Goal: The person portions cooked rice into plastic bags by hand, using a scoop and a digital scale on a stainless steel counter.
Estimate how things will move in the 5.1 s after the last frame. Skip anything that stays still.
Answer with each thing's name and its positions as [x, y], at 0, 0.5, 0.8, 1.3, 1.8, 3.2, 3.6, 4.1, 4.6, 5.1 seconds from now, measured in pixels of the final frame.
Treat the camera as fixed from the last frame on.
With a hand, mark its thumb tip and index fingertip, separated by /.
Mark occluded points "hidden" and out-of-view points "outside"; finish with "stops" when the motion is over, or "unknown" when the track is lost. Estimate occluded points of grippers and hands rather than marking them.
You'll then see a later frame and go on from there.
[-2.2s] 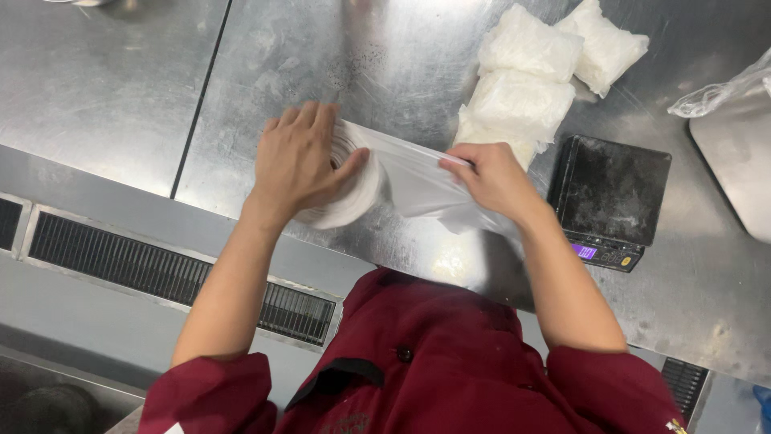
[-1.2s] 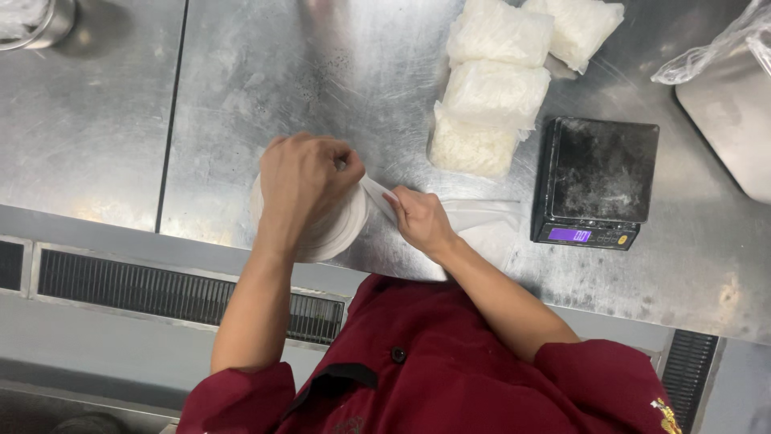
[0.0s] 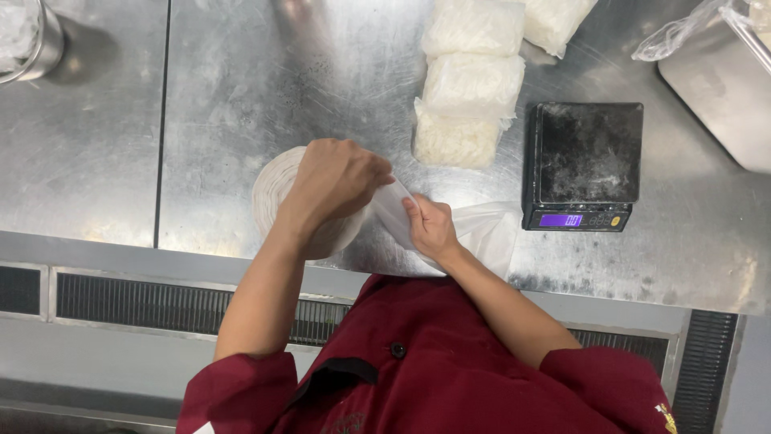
white roll of plastic bags: [301, 207] [287, 153] [253, 110] [276, 118] [277, 137] [186, 122] stops
translucent plastic bag: [464, 229] [412, 186] [407, 173] [411, 180] [434, 185] [449, 234] [636, 254] [759, 252] outside [767, 284]
left hand: [390, 175]/[370, 181] [364, 113]/[348, 114] [326, 97]/[325, 63] [290, 50]/[269, 51] [350, 108]/[352, 98] [415, 181]/[409, 178] [670, 328]/[667, 282] outside outside/[758, 285] [749, 308]/[750, 291]
right hand: [406, 199]/[405, 209] [387, 125]/[399, 142] [378, 109]/[391, 124] [352, 98]/[365, 115] [372, 120]/[371, 130] [536, 275]/[530, 266] [733, 285]/[721, 306] [736, 301]/[759, 284] outside [764, 281]/[757, 273]

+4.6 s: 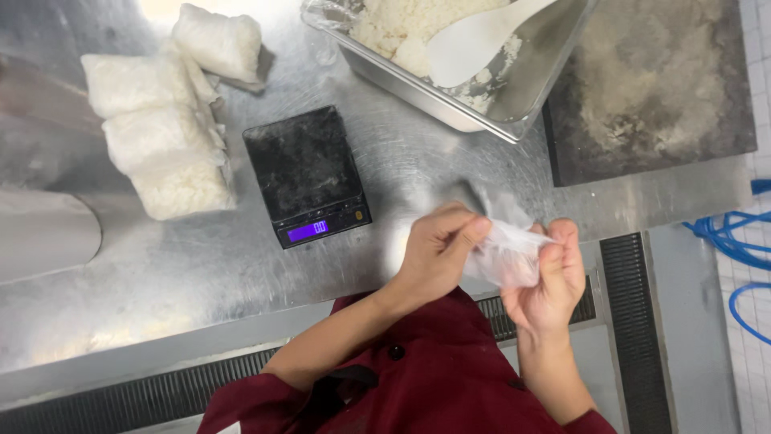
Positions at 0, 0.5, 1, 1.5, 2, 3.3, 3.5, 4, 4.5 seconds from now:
translucent plastic bag: [506, 247] [521, 223] [553, 209] [434, 147] [512, 212] [488, 214] [487, 221] [490, 219] [499, 225]
steel pan of cooked rice: [452, 51] [452, 51] [452, 51] [454, 17] [461, 140] [473, 132] [476, 135] [471, 129] [469, 133]
white plastic rice paddle: [488, 34] [488, 34] [488, 34] [488, 34] [488, 34] [503, 128] [508, 134] [478, 163] [543, 114]
left hand: [483, 225]/[485, 231] [501, 255]/[493, 238] [534, 249]/[548, 217] [423, 162]/[422, 151] [481, 219]/[482, 199] [463, 199]/[473, 188] [463, 207]/[471, 193] [467, 205]/[473, 193] [467, 206]/[477, 203]
right hand: [549, 253]/[542, 245] [530, 218]/[519, 212] [548, 183]/[556, 164] [502, 136]/[503, 99] [539, 180]/[526, 143] [504, 124]/[511, 114] [520, 130]/[502, 109] [497, 166]/[449, 136] [555, 100]/[572, 117]

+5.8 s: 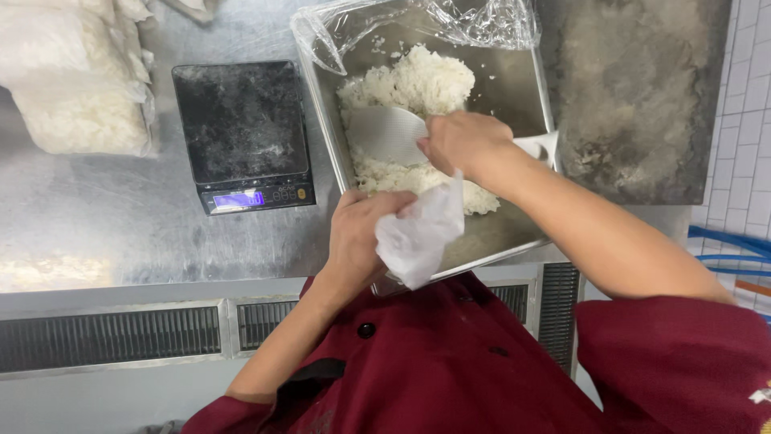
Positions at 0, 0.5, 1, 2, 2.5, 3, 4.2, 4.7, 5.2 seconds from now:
translucent plastic bag: [422, 231] [397, 121] [412, 129] [420, 132] [414, 135] [353, 112] [356, 109] [344, 74] [367, 74]
steel pan of cooked rice: [428, 139] [423, 144] [422, 145] [418, 146] [418, 147] [429, 184] stops
white plastic rice paddle: [422, 139] [495, 197] [549, 155] [506, 172] [500, 186] [479, 149] [443, 156] [459, 96] [436, 114]
left hand: [414, 229]/[411, 206] [372, 141]/[389, 114] [377, 150]/[386, 119] [381, 149]/[388, 117] [380, 146]/[389, 117] [343, 127]/[358, 103] [344, 122]/[351, 93] [343, 93]/[333, 66] [342, 90]/[336, 42]
right hand: [425, 133]/[444, 131] [507, 198]/[513, 196] [569, 172]/[539, 130] [523, 185]/[530, 179] [523, 194]/[530, 191] [504, 164]/[508, 146] [447, 157]/[465, 149] [462, 114]/[466, 98] [452, 142]/[451, 122]

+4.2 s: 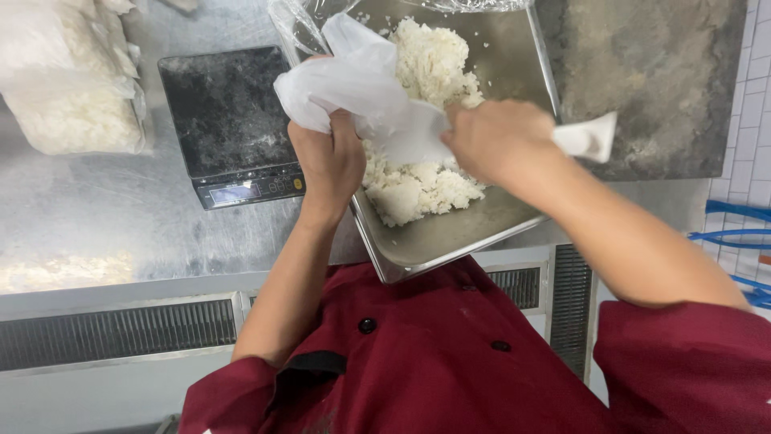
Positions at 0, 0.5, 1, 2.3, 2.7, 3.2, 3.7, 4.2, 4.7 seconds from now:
translucent plastic bag: [346, 84] [332, 49] [356, 47] [370, 114] [358, 96] [381, 110] [422, 132] [417, 159] [434, 181]
white plastic rice paddle: [440, 133] [455, 67] [431, 89] [438, 163] [453, 146] [511, 166] [536, 172] [534, 164] [513, 177]
left hand: [333, 99]/[339, 67] [332, 69]/[321, 40] [331, 65]/[320, 13] [338, 113]/[343, 83] [337, 112]/[317, 66] [368, 123]/[348, 68] [403, 166]/[406, 105] [416, 200]/[400, 120] [450, 233]/[431, 118]
right hand: [444, 133]/[463, 124] [458, 87]/[462, 70] [449, 118]/[448, 97] [421, 189]/[418, 182] [446, 163]/[441, 152] [511, 168]/[516, 165] [546, 169]/[543, 163] [536, 152]/[535, 153] [504, 165]/[507, 158]

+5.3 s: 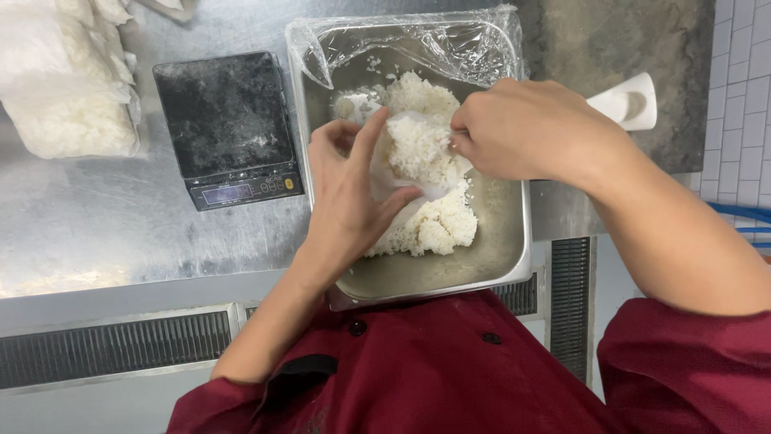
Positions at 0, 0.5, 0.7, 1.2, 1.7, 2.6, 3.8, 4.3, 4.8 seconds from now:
translucent plastic bag: [412, 159] [406, 160] [396, 143] [401, 134] [416, 123] [336, 104] [357, 146] [392, 166] [366, 162]
white plastic rice paddle: [506, 139] [504, 143] [502, 135] [510, 134] [517, 134] [478, 134] [494, 189] [537, 173] [497, 179]
left hand: [415, 196]/[384, 116] [372, 160]/[368, 132] [414, 182]/[420, 150] [405, 174]/[386, 77] [434, 144]/[409, 88] [381, 95]/[341, 75] [351, 174]/[354, 108] [395, 181]/[408, 127] [368, 198]/[329, 130]
right hand: [464, 136]/[472, 143] [453, 145]/[472, 153] [465, 151]/[475, 155] [453, 157]/[463, 156] [499, 165]/[496, 154] [436, 137]/[429, 114] [525, 199]/[507, 175] [581, 190]/[560, 156] [525, 192]/[505, 164]

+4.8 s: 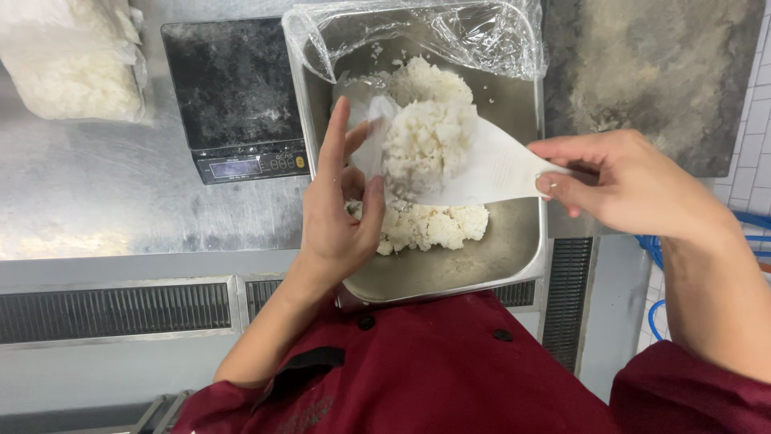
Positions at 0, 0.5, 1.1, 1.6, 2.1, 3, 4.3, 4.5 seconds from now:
translucent plastic bag: [376, 142] [381, 138] [402, 125] [409, 101] [389, 86] [397, 98] [499, 121] [480, 153]
white plastic rice paddle: [512, 169] [477, 161] [490, 133] [594, 105] [544, 91] [449, 165] hidden hidden
left hand: [375, 181]/[339, 105] [393, 222]/[402, 133] [397, 176]/[388, 35] [440, 137]/[396, 24] [416, 115]/[375, 21] [387, 118]/[388, 59] [488, 202]/[435, 13] [441, 215]/[373, 11]
right hand: [540, 185]/[521, 154] [504, 175]/[487, 149] [518, 140]/[495, 114] [445, 141]/[458, 131] [487, 131]/[499, 134] [446, 138]/[447, 90] [421, 156]/[419, 111] [437, 166]/[444, 117]

